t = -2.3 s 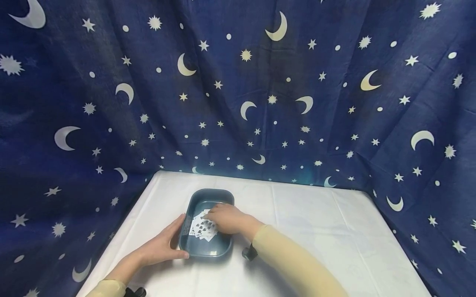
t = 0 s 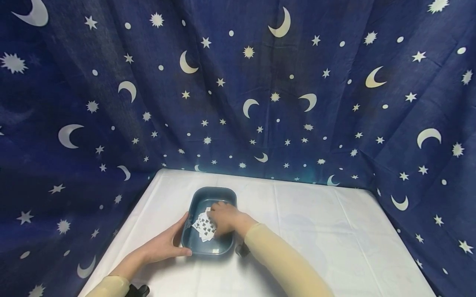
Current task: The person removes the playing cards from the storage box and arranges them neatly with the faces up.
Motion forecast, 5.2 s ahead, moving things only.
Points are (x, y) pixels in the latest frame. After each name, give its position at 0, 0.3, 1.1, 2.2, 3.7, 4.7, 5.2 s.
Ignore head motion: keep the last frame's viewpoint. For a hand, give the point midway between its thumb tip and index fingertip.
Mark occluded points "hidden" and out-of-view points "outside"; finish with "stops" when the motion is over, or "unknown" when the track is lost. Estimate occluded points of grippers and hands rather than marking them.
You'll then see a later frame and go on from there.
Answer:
ten of spades playing card: (206, 226) (206, 226) (211, 219) (267, 199) (261, 212) stops
right hand: (211, 228) (212, 229) (214, 222) (271, 201) (264, 213) stops

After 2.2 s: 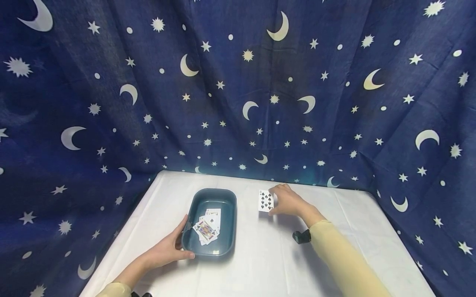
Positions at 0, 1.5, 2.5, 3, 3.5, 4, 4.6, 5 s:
ten of spades playing card: (266, 200) (260, 213) stops
right hand: (271, 203) (264, 215) (263, 215) (263, 215) (259, 201) (230, 201) (211, 222) (208, 230)

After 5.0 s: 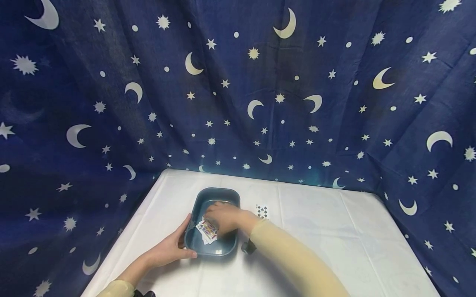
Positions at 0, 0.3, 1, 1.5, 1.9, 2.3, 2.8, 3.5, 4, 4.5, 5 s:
king of spades playing card: (207, 230) (207, 230) (208, 230) (208, 228) (209, 223) (221, 209) (246, 198) (274, 204) (279, 209) (281, 214) (282, 215)
right hand: (211, 229) (212, 230) (211, 231) (213, 231) (213, 225) (225, 211) (250, 200) (277, 205) (284, 210) (285, 217) (286, 217)

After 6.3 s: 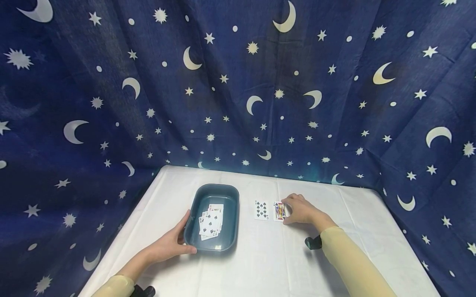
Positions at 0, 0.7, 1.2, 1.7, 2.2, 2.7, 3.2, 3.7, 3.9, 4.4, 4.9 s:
right hand: (284, 214) (284, 214) (284, 213) (275, 198) (238, 201) (216, 219) (215, 227) (215, 227) (215, 227) (215, 224) (217, 219)

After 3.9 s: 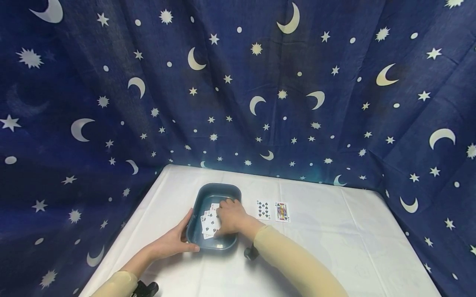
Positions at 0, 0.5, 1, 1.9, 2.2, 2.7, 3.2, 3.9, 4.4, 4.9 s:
five of spades playing card: (212, 224) (212, 222) (215, 215) (258, 197) (275, 201) (291, 207) (300, 214) stops
right hand: (217, 226) (217, 223) (219, 218) (263, 198) (279, 201) (296, 208) (305, 215) stops

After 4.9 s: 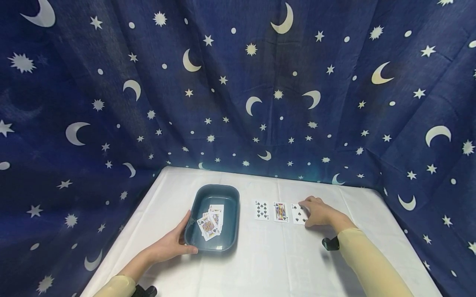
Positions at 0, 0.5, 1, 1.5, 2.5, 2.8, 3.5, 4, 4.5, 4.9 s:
right hand: (305, 216) (305, 216) (282, 203) (246, 206) (214, 227) stops

